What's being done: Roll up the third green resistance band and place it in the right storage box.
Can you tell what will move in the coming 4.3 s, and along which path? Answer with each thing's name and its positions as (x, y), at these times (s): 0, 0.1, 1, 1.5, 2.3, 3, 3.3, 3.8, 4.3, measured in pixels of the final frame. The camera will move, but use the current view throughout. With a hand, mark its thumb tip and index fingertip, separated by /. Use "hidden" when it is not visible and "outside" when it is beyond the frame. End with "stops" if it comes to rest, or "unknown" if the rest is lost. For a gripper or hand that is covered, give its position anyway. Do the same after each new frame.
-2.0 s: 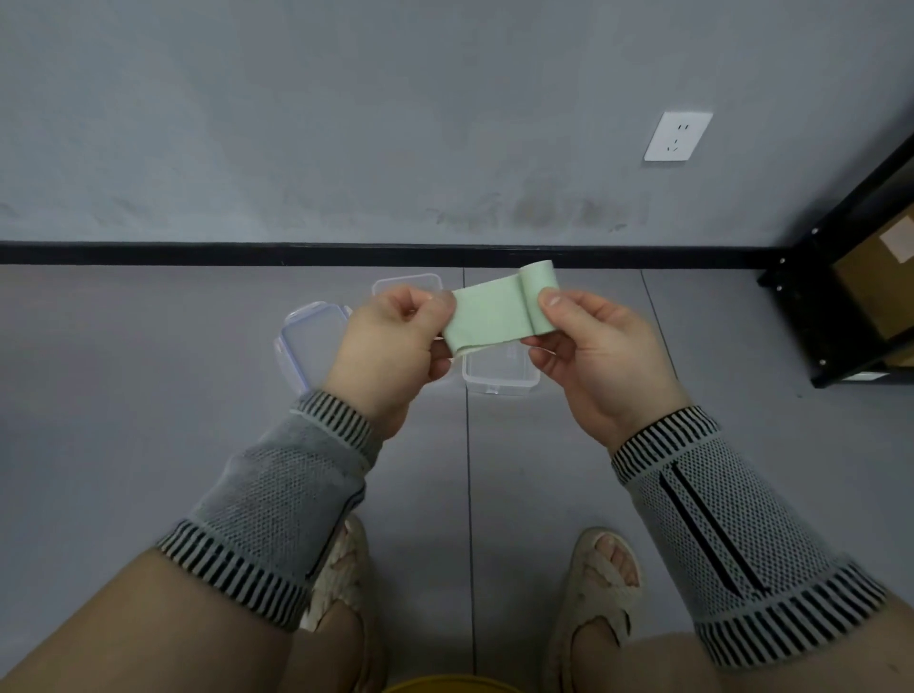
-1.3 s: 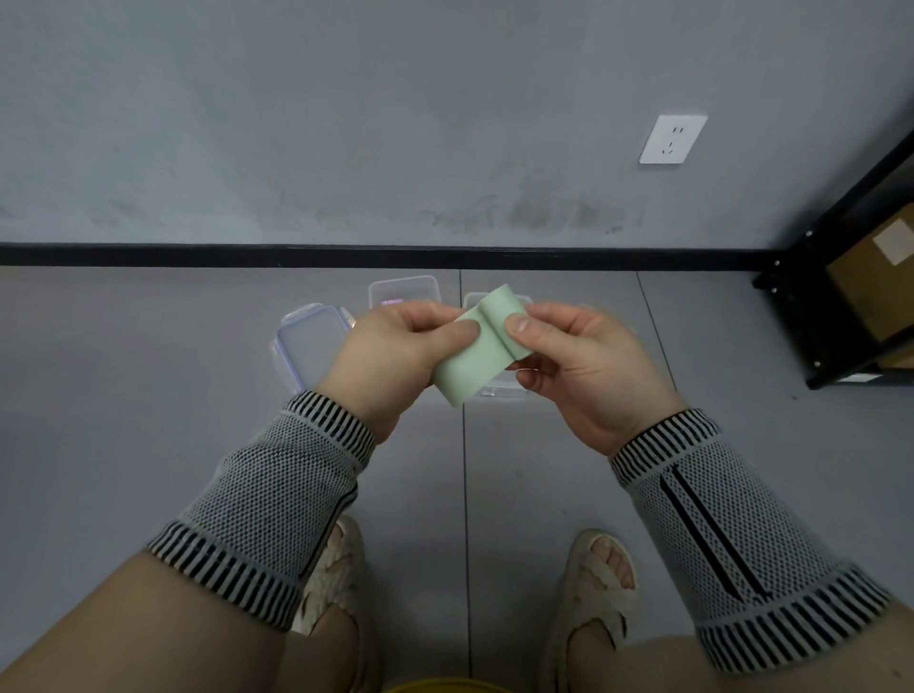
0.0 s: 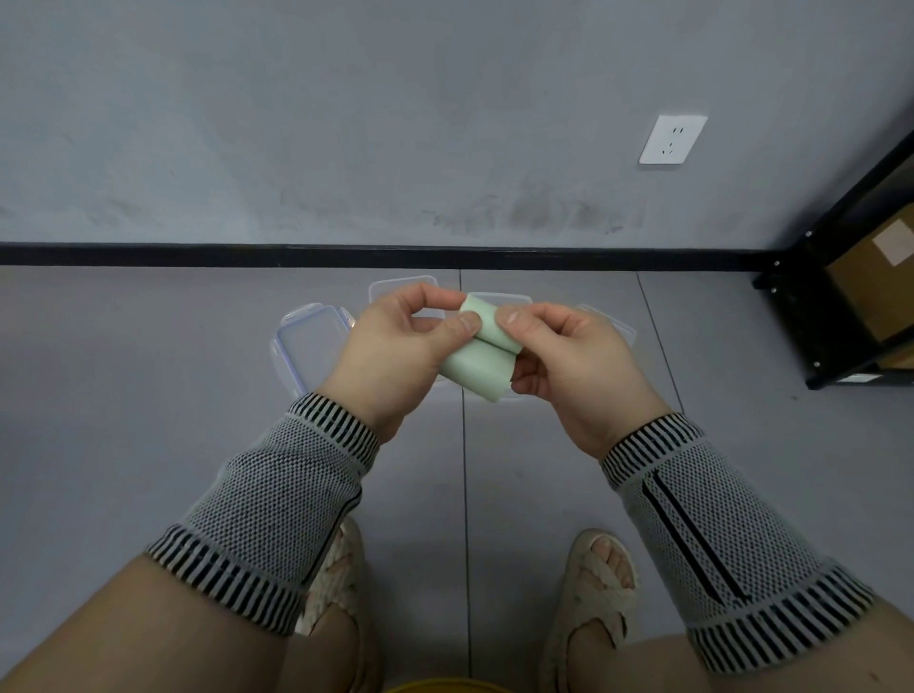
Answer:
green resistance band: (483, 347) (484, 346) (495, 334) (496, 328) (491, 328) (492, 307) (492, 310) (492, 307) (489, 295)
right hand: (497, 314)/(489, 327) (498, 314)/(493, 325) (506, 308)/(489, 325) (504, 317)/(503, 310) (505, 311)/(491, 323) (494, 328)/(498, 299) (493, 334)/(496, 307) (493, 326)/(505, 304) (497, 312)/(501, 291)

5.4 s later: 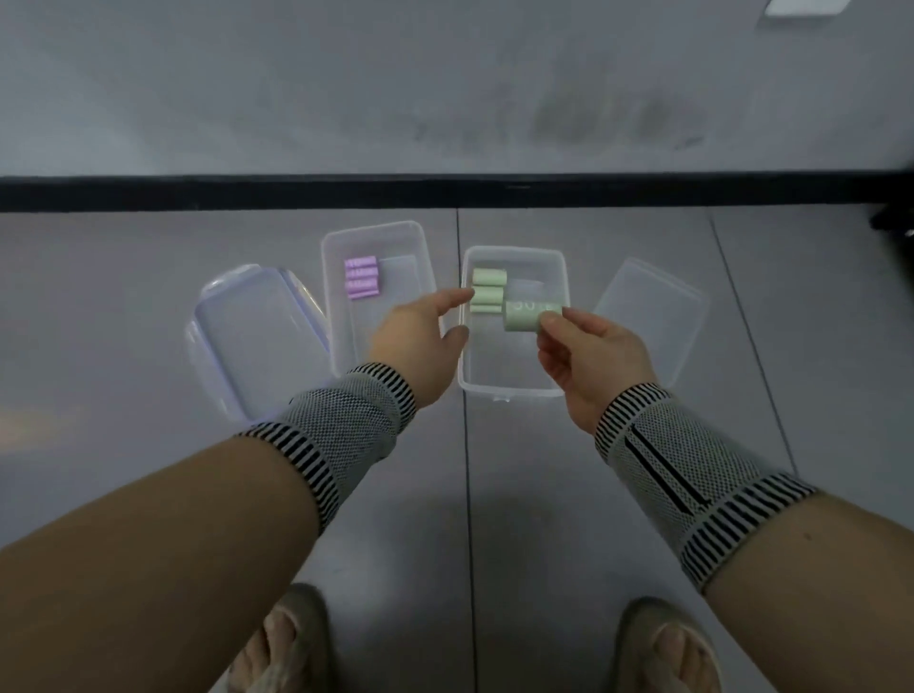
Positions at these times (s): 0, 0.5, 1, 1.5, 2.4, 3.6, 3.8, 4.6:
green resistance band: (531, 316) (494, 315) (484, 315) (484, 321) (482, 316) stops
left hand: (461, 319)/(470, 281) (462, 329)/(463, 289) (461, 333)/(459, 294) stops
right hand: (543, 318)/(552, 310) (499, 317)/(507, 317) (489, 314)/(492, 319) (489, 315)/(489, 325) (488, 302)/(492, 323) (497, 310)/(487, 299) (498, 303)/(503, 290) (523, 287)/(537, 247)

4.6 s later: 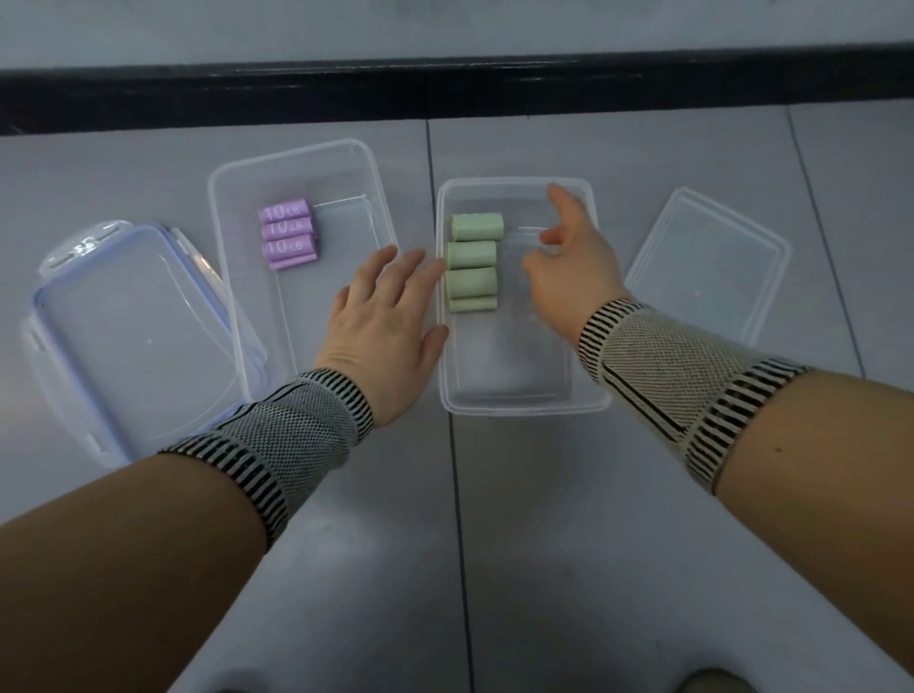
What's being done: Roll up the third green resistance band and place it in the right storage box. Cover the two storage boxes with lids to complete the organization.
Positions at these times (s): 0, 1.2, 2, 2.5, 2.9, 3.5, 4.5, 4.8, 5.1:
clear plastic lid: (703, 279) (722, 287) (699, 254) (834, 193) (677, 187) (528, 285) (539, 280) stops
left hand: (443, 326)/(432, 262) (736, 408)/(752, 331) (677, 363)/(705, 291) (758, 248)/(769, 202) (643, 207)/(598, 138) (456, 322)/(441, 324) (470, 311)/(451, 273) (466, 317)/(448, 269) (464, 319)/(448, 269)
right hand: (535, 246)/(556, 177) (801, 361)/(790, 330) (739, 345)/(735, 319) (769, 276)/(762, 254) (720, 213)/(706, 242) (565, 298)/(614, 241) (621, 283)/(621, 248) (619, 285)/(622, 247) (616, 291)/(622, 252)

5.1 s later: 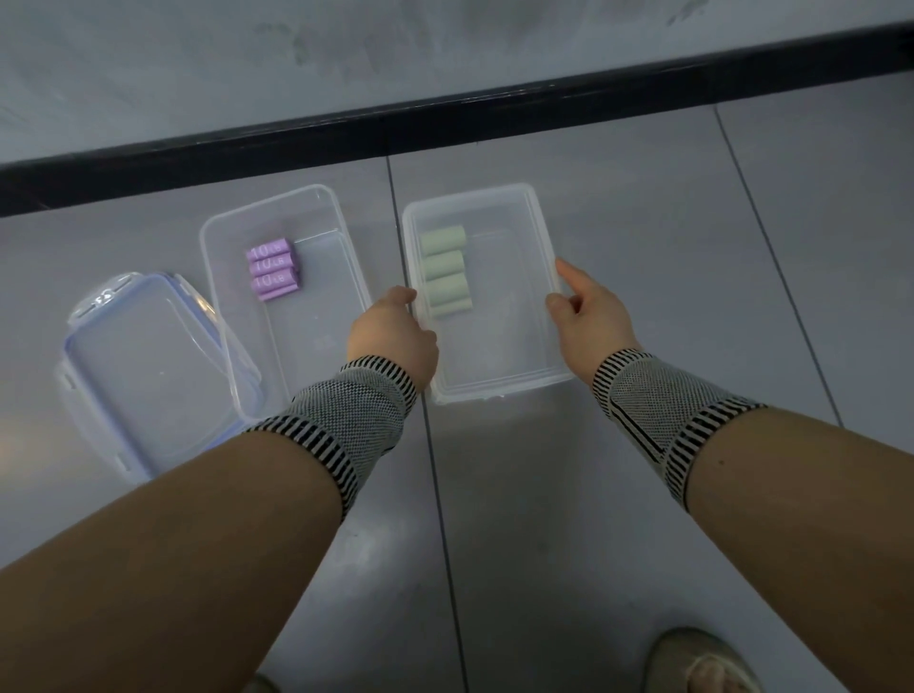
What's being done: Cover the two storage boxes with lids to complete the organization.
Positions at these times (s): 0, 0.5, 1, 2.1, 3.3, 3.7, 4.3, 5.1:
clear storage box with green bands: (486, 297) (486, 297) (486, 297) (475, 227) (484, 192) stops
clear plastic lid: (486, 289) (489, 294) (487, 297) (475, 222) (482, 181) stops
blue-rimmed clip lid: (157, 372) (157, 372) (157, 372) (157, 372) (157, 372) (157, 372) (175, 369) (92, 287)
left hand: (422, 327)/(406, 285) (455, 277)/(417, 217) (458, 286)/(418, 224) (460, 304)/(439, 232) (326, 308)/(302, 233) (70, 466)/(19, 408) (117, 477)/(102, 434) (25, 403)/outside
right hand: (554, 289)/(559, 254) (503, 253)/(525, 198) (500, 256)/(520, 202) (500, 301)/(507, 235) (404, 267)/(403, 193) (120, 440)/(105, 360) (169, 492)/(165, 428) (66, 327)/(54, 314)

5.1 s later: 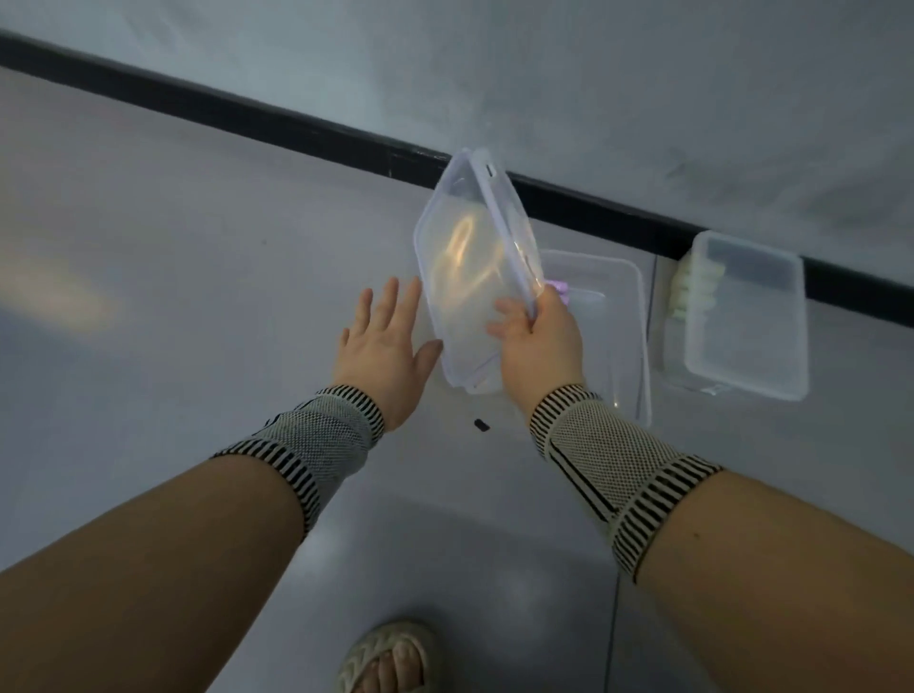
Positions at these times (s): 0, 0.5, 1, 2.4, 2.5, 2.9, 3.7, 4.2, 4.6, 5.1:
blue-rimmed clip lid: (478, 269) (564, 295) (586, 334) (561, 397) (559, 396) (553, 395) (555, 395) (551, 399) (558, 399) (559, 405)
left hand: (434, 336)/(409, 274) (503, 346)/(468, 307) (532, 370)/(499, 335) (569, 412)/(559, 345) (566, 416)/(552, 352) (570, 421)/(552, 354) (518, 373)/(492, 372) (521, 362)/(492, 337) (556, 356)/(514, 307) (556, 357)/(513, 308)
right hand: (515, 305)/(506, 291) (625, 359)/(632, 348) (657, 401)/(653, 410) (640, 413)/(662, 377) (645, 396)/(658, 367) (630, 382)/(622, 381) (580, 388)/(612, 344) (579, 388)/(611, 344) (584, 317)/(590, 279) (557, 308)/(563, 291)

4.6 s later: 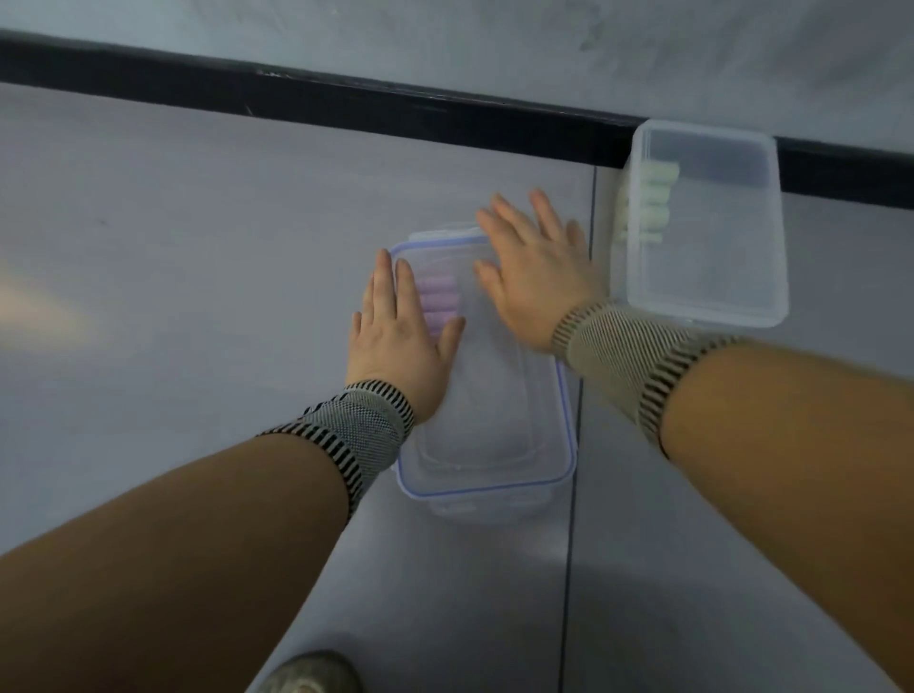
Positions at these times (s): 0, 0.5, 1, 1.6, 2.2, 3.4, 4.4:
clear storage box with purple bands: (481, 370) (481, 370) (474, 379) (473, 371) (503, 270) (543, 212) (553, 209)
blue-rimmed clip lid: (481, 364) (484, 369) (474, 371) (473, 363) (503, 262) (542, 204) (553, 202)
left hand: (454, 314)/(396, 257) (456, 315)/(396, 259) (483, 510)/(456, 385) (472, 485)/(461, 385) (473, 356)/(490, 283) (532, 305)/(571, 235) (591, 308)/(579, 236)
right hand: (481, 257)/(488, 206) (452, 251)/(466, 229) (492, 523)/(492, 387) (512, 502)/(506, 402) (503, 371)/(514, 274) (674, 315)/(673, 261) (639, 327)/(664, 258)

